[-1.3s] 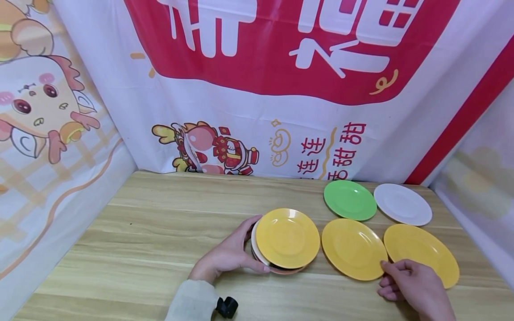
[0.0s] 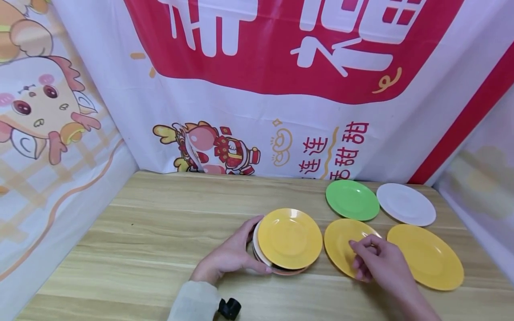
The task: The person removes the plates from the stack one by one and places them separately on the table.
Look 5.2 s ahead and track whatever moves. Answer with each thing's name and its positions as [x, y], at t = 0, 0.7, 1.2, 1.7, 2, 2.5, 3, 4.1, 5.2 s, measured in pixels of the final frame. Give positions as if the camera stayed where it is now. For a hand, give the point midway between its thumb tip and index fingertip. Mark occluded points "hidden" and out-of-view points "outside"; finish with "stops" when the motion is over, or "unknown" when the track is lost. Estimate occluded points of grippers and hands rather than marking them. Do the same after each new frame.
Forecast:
round yellow plate: [290, 238] [294, 239] [293, 238] [294, 237] [294, 236] [295, 234] [295, 234] [299, 231] [299, 230]
right hand: [346, 246] [317, 240] [316, 236] [317, 234] [317, 231] [318, 232] [317, 230] [321, 228] [322, 228]

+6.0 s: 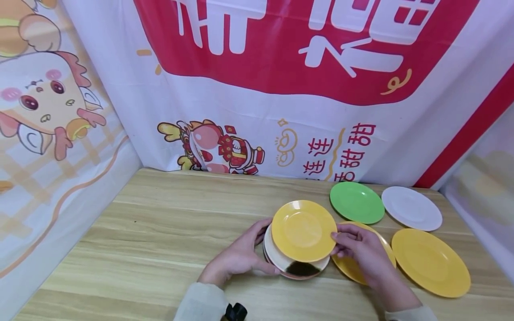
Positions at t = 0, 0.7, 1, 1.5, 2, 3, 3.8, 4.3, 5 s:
round yellow plate: [304, 231] [305, 228] [306, 221] [306, 210] [307, 200] stops
right hand: [327, 231] [329, 229] [330, 224] [327, 216] [326, 208] stops

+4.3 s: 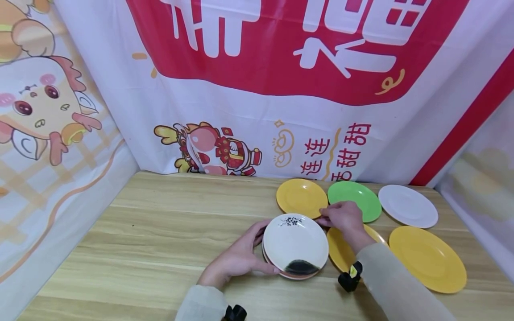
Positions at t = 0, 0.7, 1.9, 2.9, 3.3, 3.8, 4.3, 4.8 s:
right hand: [319, 210] [320, 209] [319, 229] [317, 235] [315, 240] [312, 245] [310, 247] [307, 244]

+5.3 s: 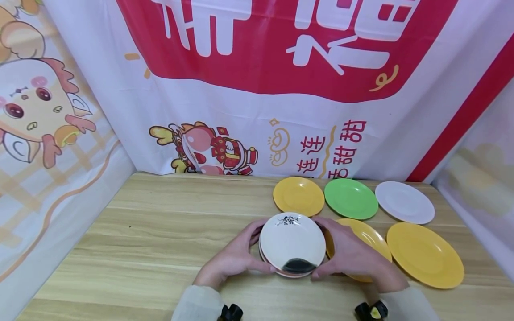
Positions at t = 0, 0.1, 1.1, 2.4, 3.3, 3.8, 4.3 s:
cream plate with black floral pattern: [292, 243] [292, 243] [292, 243] [284, 239] [243, 192] [248, 192] [248, 191]
left hand: [270, 242] [270, 242] [270, 240] [253, 224] [219, 196] [224, 198] [224, 197]

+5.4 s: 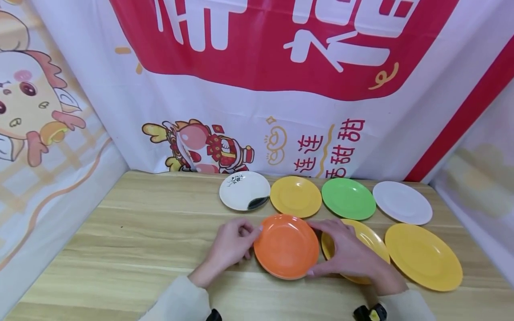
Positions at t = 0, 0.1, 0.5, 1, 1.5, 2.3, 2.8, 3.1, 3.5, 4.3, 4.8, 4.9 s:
orange plate: [286, 246] [286, 246] [286, 246] [284, 245] [279, 241] [242, 234] [225, 239] [223, 240] stops
left hand: [256, 231] [256, 235] [255, 238] [254, 237] [250, 232] [212, 232] [196, 236] [194, 238] [192, 239] [191, 238] [221, 236] [228, 238]

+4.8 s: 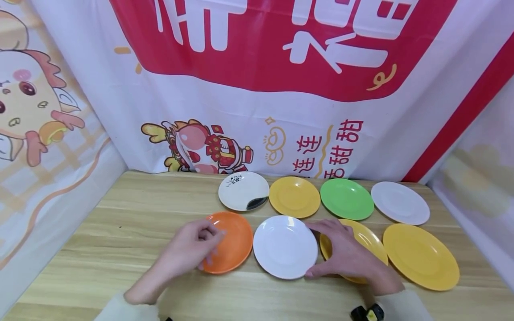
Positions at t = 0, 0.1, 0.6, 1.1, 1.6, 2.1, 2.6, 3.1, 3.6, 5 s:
round white plate: [285, 247] [285, 247] [285, 247] [285, 247] [285, 247] [285, 247] [285, 246] [285, 247] [285, 246] [247, 221]
left hand: [220, 236] [227, 238] [262, 257] [266, 268] [265, 273] [265, 270] [265, 268] [266, 268] [264, 263] [224, 235]

